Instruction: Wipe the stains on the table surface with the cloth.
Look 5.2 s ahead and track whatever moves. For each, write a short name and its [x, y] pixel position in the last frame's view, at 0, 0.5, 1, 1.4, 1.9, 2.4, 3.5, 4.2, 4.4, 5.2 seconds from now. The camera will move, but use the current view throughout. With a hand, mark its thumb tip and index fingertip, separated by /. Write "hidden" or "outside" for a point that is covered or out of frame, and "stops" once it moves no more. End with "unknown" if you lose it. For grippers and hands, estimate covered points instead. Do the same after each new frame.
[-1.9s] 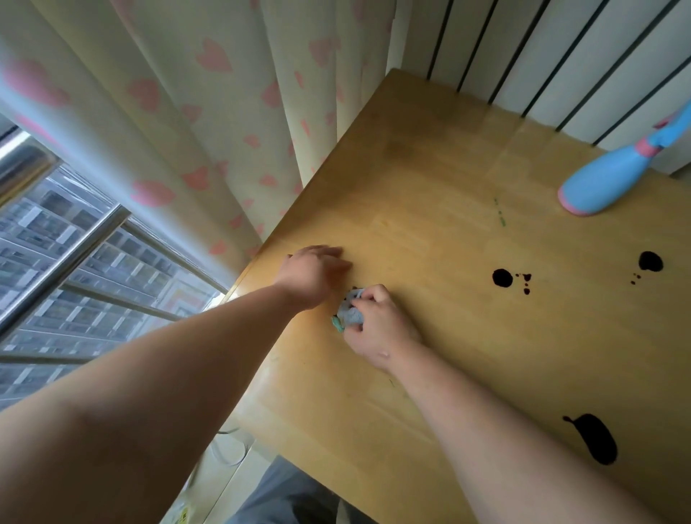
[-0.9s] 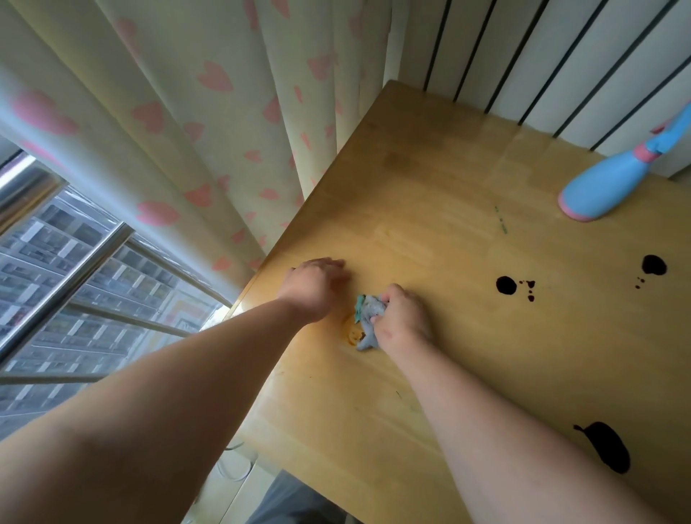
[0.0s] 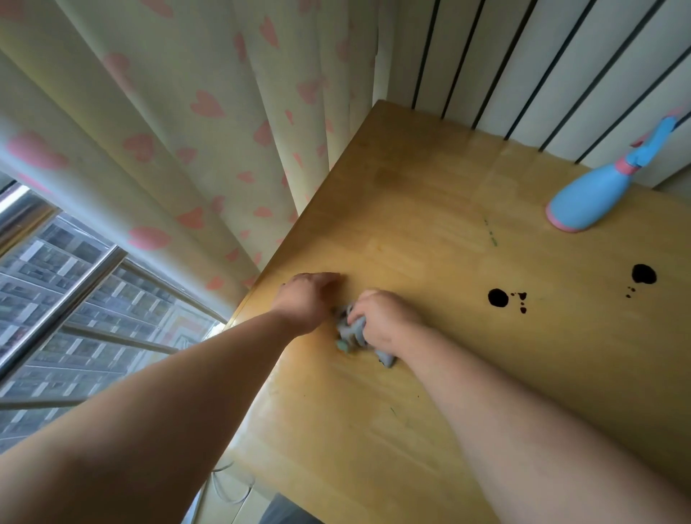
small gray cloth: [353, 332] [344, 350] [343, 334] [370, 303] [350, 340] [338, 342] [341, 335] [375, 319] [350, 325] [359, 310]
left hand: [324, 294]/[336, 271] [308, 300]/[336, 272] [313, 292]/[334, 270] [309, 295]/[335, 270] [300, 293]/[331, 266] [299, 295]/[330, 269] [310, 296]/[335, 271] [307, 294]/[334, 268] [311, 291]/[333, 267] [312, 287]/[334, 267]
right hand: [369, 325]/[349, 320] [351, 349]/[345, 343] [349, 341]/[338, 332] [378, 319]/[366, 300] [367, 337]/[350, 333] [348, 358]/[334, 345] [345, 346]/[329, 330] [391, 347]/[374, 337] [357, 333]/[343, 322] [357, 324]/[345, 300]

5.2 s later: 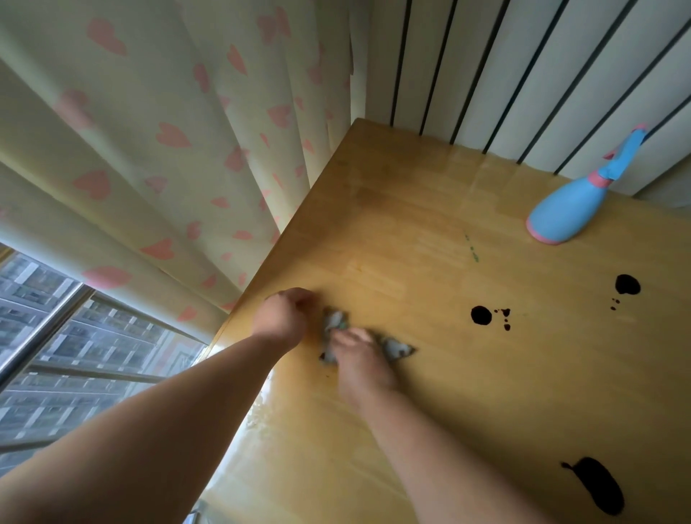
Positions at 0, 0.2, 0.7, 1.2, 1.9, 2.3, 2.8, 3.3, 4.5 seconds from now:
small gray cloth: [339, 335] [334, 370] [384, 330] [529, 318] [481, 306] [501, 318] [480, 303] [472, 298] [459, 304]
left hand: [290, 313]/[314, 290] [289, 312]/[312, 290] [308, 302]/[316, 288] [393, 275]/[394, 257] [422, 295]/[431, 277] stops
right hand: [337, 350]/[324, 325] [354, 380]/[337, 372] [404, 349]/[391, 328] [540, 327]/[537, 302] [493, 324]/[488, 297] [518, 314]/[502, 293] [501, 322]/[482, 296] [485, 306]/[476, 292] [473, 299]/[479, 284]

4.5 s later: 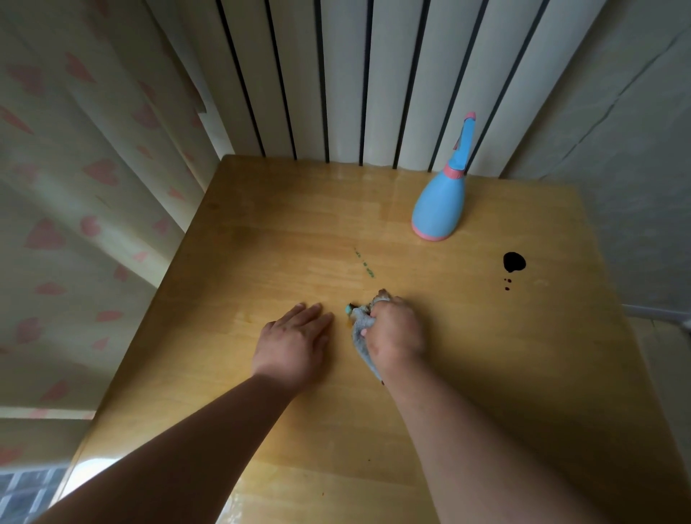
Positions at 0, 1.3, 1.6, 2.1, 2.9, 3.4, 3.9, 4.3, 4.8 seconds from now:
small gray cloth: [364, 327] [352, 318] [381, 305] [371, 316] [359, 292] [376, 307] [391, 318] [396, 322] [485, 297]
left hand: [325, 329]/[328, 307] [324, 329]/[323, 294] [324, 328]/[324, 298] [325, 327]/[325, 297] [325, 326]/[317, 291] [324, 326]/[317, 292] [323, 329]/[317, 296] [325, 314]/[335, 288] [401, 293]/[414, 258]
right hand: [375, 318]/[379, 300] [358, 318]/[354, 307] [399, 300]/[393, 297] [376, 323]/[371, 318] [370, 294]/[361, 274] [390, 308]/[381, 285] [402, 324]/[389, 306] [411, 325]/[394, 305] [499, 306]/[496, 284]

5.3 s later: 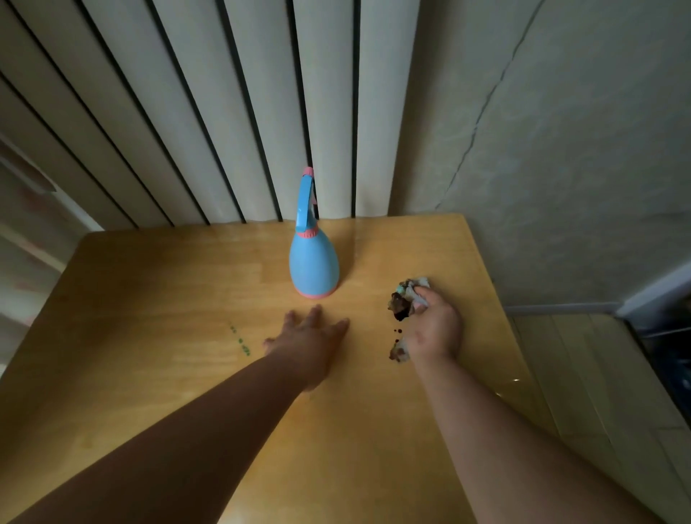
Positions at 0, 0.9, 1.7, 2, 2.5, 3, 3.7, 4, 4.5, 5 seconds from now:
small gray cloth: [408, 304] [388, 310] [410, 296] [394, 293] [391, 289] [382, 312] [390, 274] [378, 292] [384, 295] [371, 292]
right hand: [422, 310]/[417, 286] [401, 322]/[392, 294] [431, 280]/[423, 270] [412, 287]/[415, 275] [392, 295]/[394, 283] [394, 318]/[387, 310] [403, 275]/[403, 259] [393, 297]/[383, 280] [395, 289]/[395, 275] [383, 296]/[376, 283]

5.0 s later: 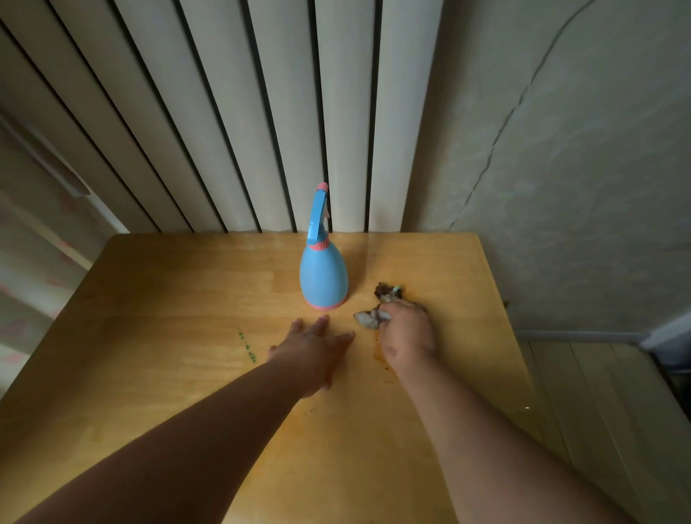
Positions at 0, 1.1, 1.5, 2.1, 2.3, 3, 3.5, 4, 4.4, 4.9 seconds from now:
small gray cloth: [379, 308] [380, 305] [374, 295] [370, 340] [371, 344] [374, 286] [375, 324] [369, 286] [380, 326] [384, 354]
right hand: [391, 313]/[385, 299] [402, 295]/[396, 284] [385, 290]/[381, 274] [370, 342]/[372, 336] [371, 349]/[368, 333] [380, 288]/[379, 273] [377, 332]/[376, 312] [371, 298]/[372, 266] [394, 340]/[383, 305] [397, 363]/[386, 325]

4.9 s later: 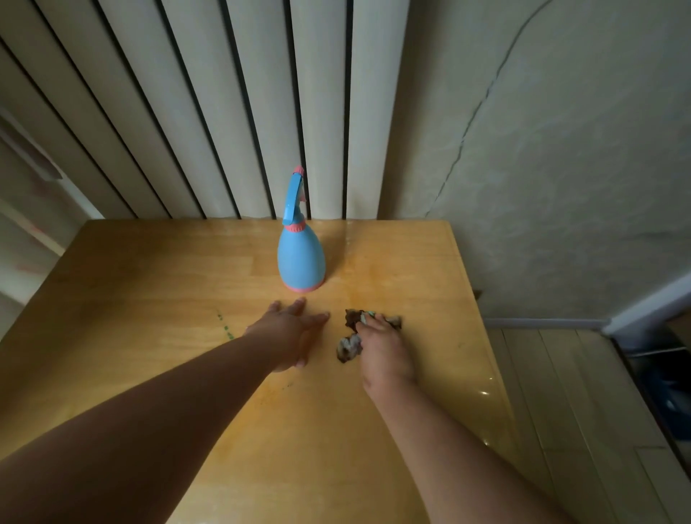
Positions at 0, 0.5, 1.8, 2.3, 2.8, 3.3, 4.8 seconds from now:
small gray cloth: [358, 332] [353, 295] [336, 278] [377, 270] [339, 289] [362, 259] [339, 360]
left hand: [296, 362]/[326, 311] [299, 362]/[327, 311] [296, 362]/[325, 310] [294, 363]/[326, 312] [298, 361]/[326, 311] [295, 361]/[326, 311] [342, 325]/[329, 340]
right hand: [370, 340]/[360, 306] [358, 302]/[356, 275] [337, 299]/[338, 258] [382, 283]/[389, 254] [337, 301]/[341, 269] [359, 273]/[374, 248] [354, 350]/[356, 344]

